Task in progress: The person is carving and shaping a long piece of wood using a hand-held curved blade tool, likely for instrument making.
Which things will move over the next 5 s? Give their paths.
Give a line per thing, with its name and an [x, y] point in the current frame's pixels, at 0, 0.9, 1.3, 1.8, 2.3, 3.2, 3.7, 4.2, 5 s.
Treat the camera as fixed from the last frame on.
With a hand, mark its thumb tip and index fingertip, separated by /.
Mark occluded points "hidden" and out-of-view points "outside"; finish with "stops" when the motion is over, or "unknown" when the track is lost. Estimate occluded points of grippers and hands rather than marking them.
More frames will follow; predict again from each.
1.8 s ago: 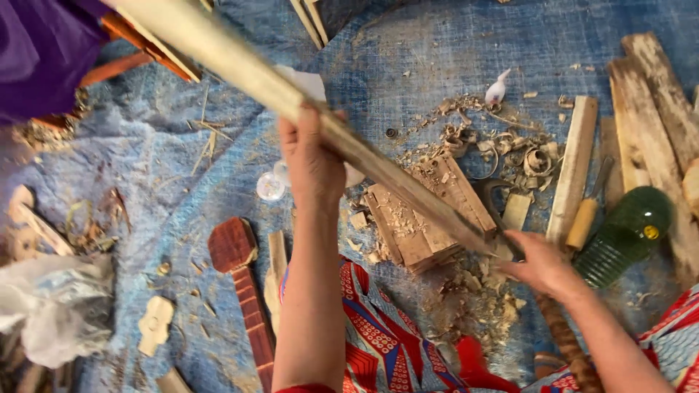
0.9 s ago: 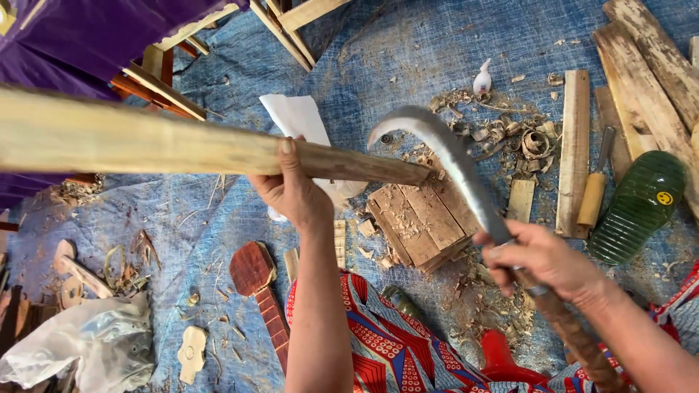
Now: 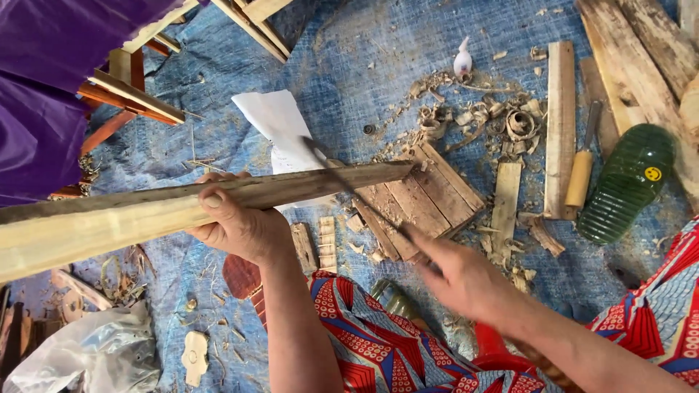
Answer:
long pale piece of wood: [186, 210] [206, 194] [219, 191] [233, 189] [232, 192] [232, 179] [232, 181] [233, 182] [235, 174]
curved blade with long ribbed handle: [431, 262] [445, 265] [449, 285] [454, 296] [452, 279] [459, 304] [449, 276] [456, 277] [459, 298]
left hand: [213, 191]/[204, 199] [223, 175]/[191, 185] [211, 186]/[180, 191] [231, 194]/[211, 189] [225, 183]/[200, 192] [215, 172]/[183, 179] [232, 168]/[197, 181] [224, 165]/[187, 177] [217, 165]/[183, 178]
right hand: [416, 275]/[400, 225] [435, 277]/[421, 230] [432, 289]/[417, 243] [439, 302]/[424, 242] [442, 290]/[431, 242] [441, 301]/[423, 256] [445, 286]/[427, 239] [448, 291]/[437, 245] [436, 295]/[424, 260]

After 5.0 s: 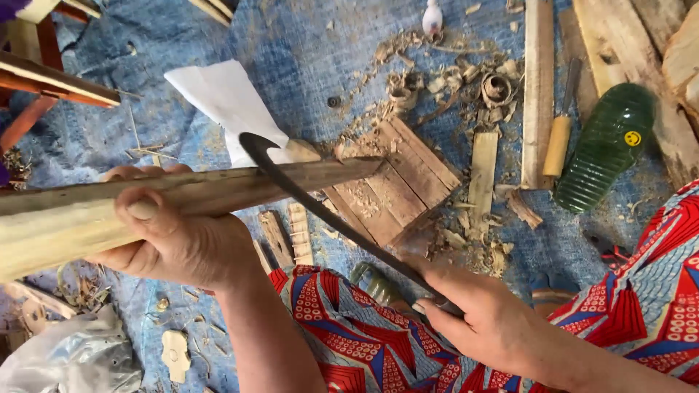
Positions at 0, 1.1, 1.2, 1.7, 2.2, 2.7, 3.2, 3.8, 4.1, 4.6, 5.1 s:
long pale piece of wood: [164, 202] [167, 205] [170, 203] [168, 205] [170, 197] [169, 199] [165, 202] [160, 202] [152, 180] [157, 194] [155, 191]
curved blade with long ribbed handle: [446, 303] [436, 257] [435, 255] [442, 257] [441, 251] [440, 248] [436, 270] [435, 234] [420, 230] [418, 230] [414, 228]
left hand: [132, 200]/[95, 217] [131, 189]/[85, 204] [136, 197]/[100, 209] [123, 199]/[83, 213] [117, 191]/[83, 207] [114, 196]/[78, 206] [121, 189]/[92, 209] [181, 178]/[163, 174] [175, 155]/[171, 151] [173, 158]/[172, 161] [174, 161]/[174, 165]
right hand: [421, 302]/[406, 264] [426, 266]/[417, 230] [427, 268]/[416, 229] [427, 269]/[417, 236] [432, 263]/[427, 225] [425, 263]/[411, 228] [428, 277]/[413, 246] [419, 243]/[417, 219] [413, 219]/[404, 207] [407, 219]/[396, 204] [405, 220]/[396, 208]

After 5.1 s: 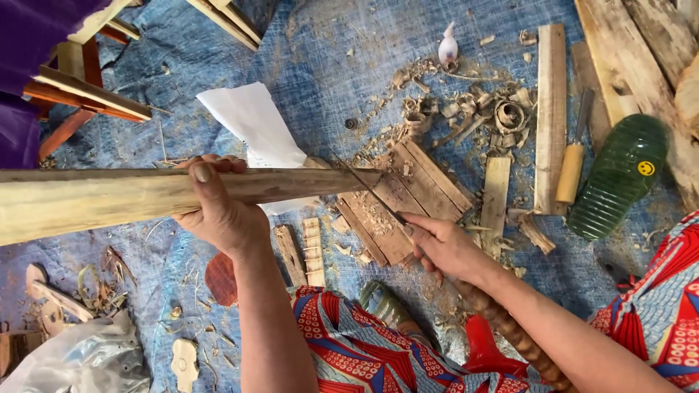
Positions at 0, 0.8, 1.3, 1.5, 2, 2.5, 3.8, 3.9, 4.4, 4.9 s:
curved blade with long ribbed handle: [421, 237] [429, 226] [410, 241] [417, 235] [416, 242] [421, 239] [425, 243] [424, 241] [411, 253] [425, 243]
left hand: [193, 166]/[193, 169] [189, 159]/[199, 172] [193, 159]/[202, 171] [194, 160]/[199, 168] [202, 162]/[210, 171] [217, 166]/[213, 169] [212, 162]/[212, 165] [216, 160]/[213, 164] [216, 160]/[215, 163] [214, 163]/[209, 165]
right hand: [412, 228]/[404, 216] [424, 220]/[415, 208] [405, 231]/[392, 215] [412, 226]/[401, 215] [412, 234]/[406, 220] [420, 235]/[410, 218] [406, 241]/[400, 225] [416, 234]/[414, 221] [406, 251]/[396, 227] [413, 229]/[409, 223]

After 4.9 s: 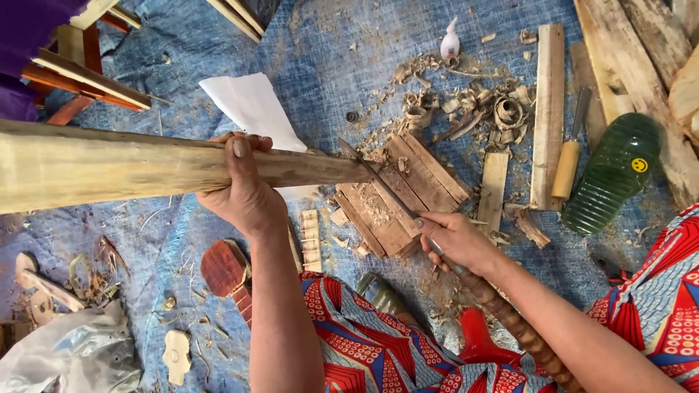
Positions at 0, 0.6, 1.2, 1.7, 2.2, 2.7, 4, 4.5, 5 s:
long pale piece of wood: [191, 166] [196, 168] [202, 165] [219, 157] [213, 167] [205, 170] [185, 182] [196, 180] [200, 183]
curved blade with long ribbed handle: [430, 237] [433, 233] [438, 233] [432, 228] [435, 228] [434, 225] [460, 213] stops
square wooden block of slats: [401, 194] [401, 194] [401, 194] [401, 194] [401, 194] [401, 194] [397, 178] [375, 189] [396, 174]
left hand: [236, 139]/[229, 142] [235, 137]/[231, 142] [232, 133]/[227, 141] [224, 136]/[220, 140] [240, 143]/[229, 142] [244, 142]/[241, 149] [179, 164]/[174, 161] [189, 163]/[180, 159] [187, 163]/[185, 158]
right hand: [419, 221]/[414, 217] [422, 223]/[418, 216] [432, 227]/[429, 217] [430, 230]/[423, 212] [427, 226]/[418, 215] [431, 222]/[428, 210] [443, 183]/[476, 177] [395, 209]/[390, 193] [391, 238]/[368, 220]

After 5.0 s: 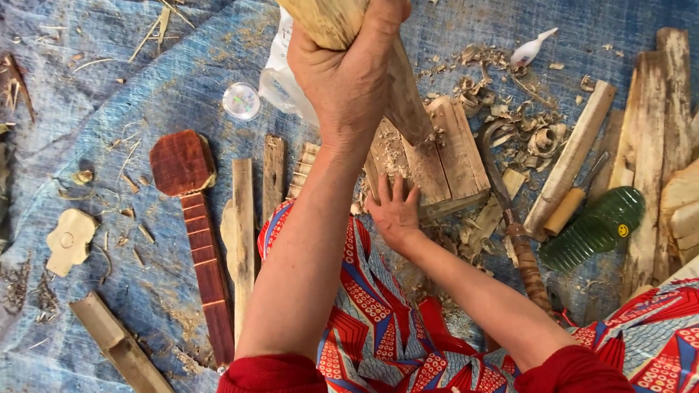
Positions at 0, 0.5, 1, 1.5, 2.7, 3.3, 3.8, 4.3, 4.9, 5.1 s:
long pale piece of wood: [371, 46] [336, 53] [345, 66] [340, 61] [348, 49] outside outside outside outside outside
curved blade with long ribbed handle: [512, 221] [512, 221] [512, 221] [512, 221] hidden [519, 214] [501, 232] [495, 228] [486, 221] [489, 223]
square wooden block of slats: [426, 158] [423, 158] [412, 162] [418, 156] [419, 159] [450, 175] stops
left hand: [389, 6]/outside [347, 7]/[341, 6] [355, 11]/[349, 34] [350, 1]/[332, 50] [353, 1]/[349, 44] outside outside outside outside outside
right hand: [390, 217]/[373, 191] [394, 199]/[394, 179] [441, 177]/[460, 148] [391, 170]/[401, 149] [371, 147]/[377, 105] [517, 196]/[514, 201] [464, 249]/[460, 246] [459, 247]/[458, 245] [450, 245]/[447, 240] [451, 245]/[451, 242]

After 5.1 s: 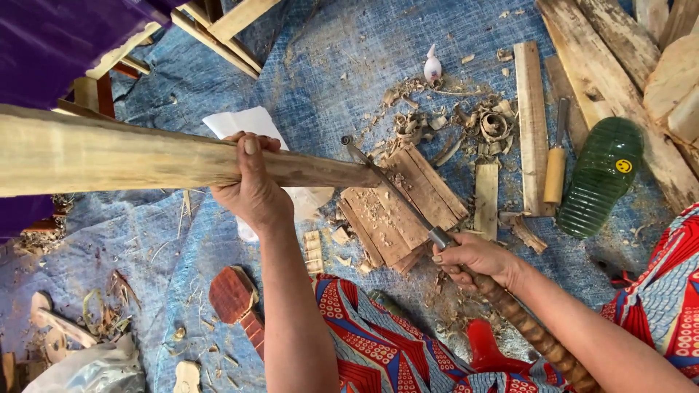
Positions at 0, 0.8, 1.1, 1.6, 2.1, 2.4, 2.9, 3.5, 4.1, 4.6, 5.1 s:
long pale piece of wood: [197, 160] [202, 159] [207, 158] [199, 161] [211, 162] [209, 162] [216, 163] [218, 159] [208, 158] stops
curved blade with long ribbed handle: [440, 237] [442, 240] [432, 244] [440, 242] [434, 226] [441, 226] [436, 226] [428, 227] [427, 227] [438, 222] [438, 225]

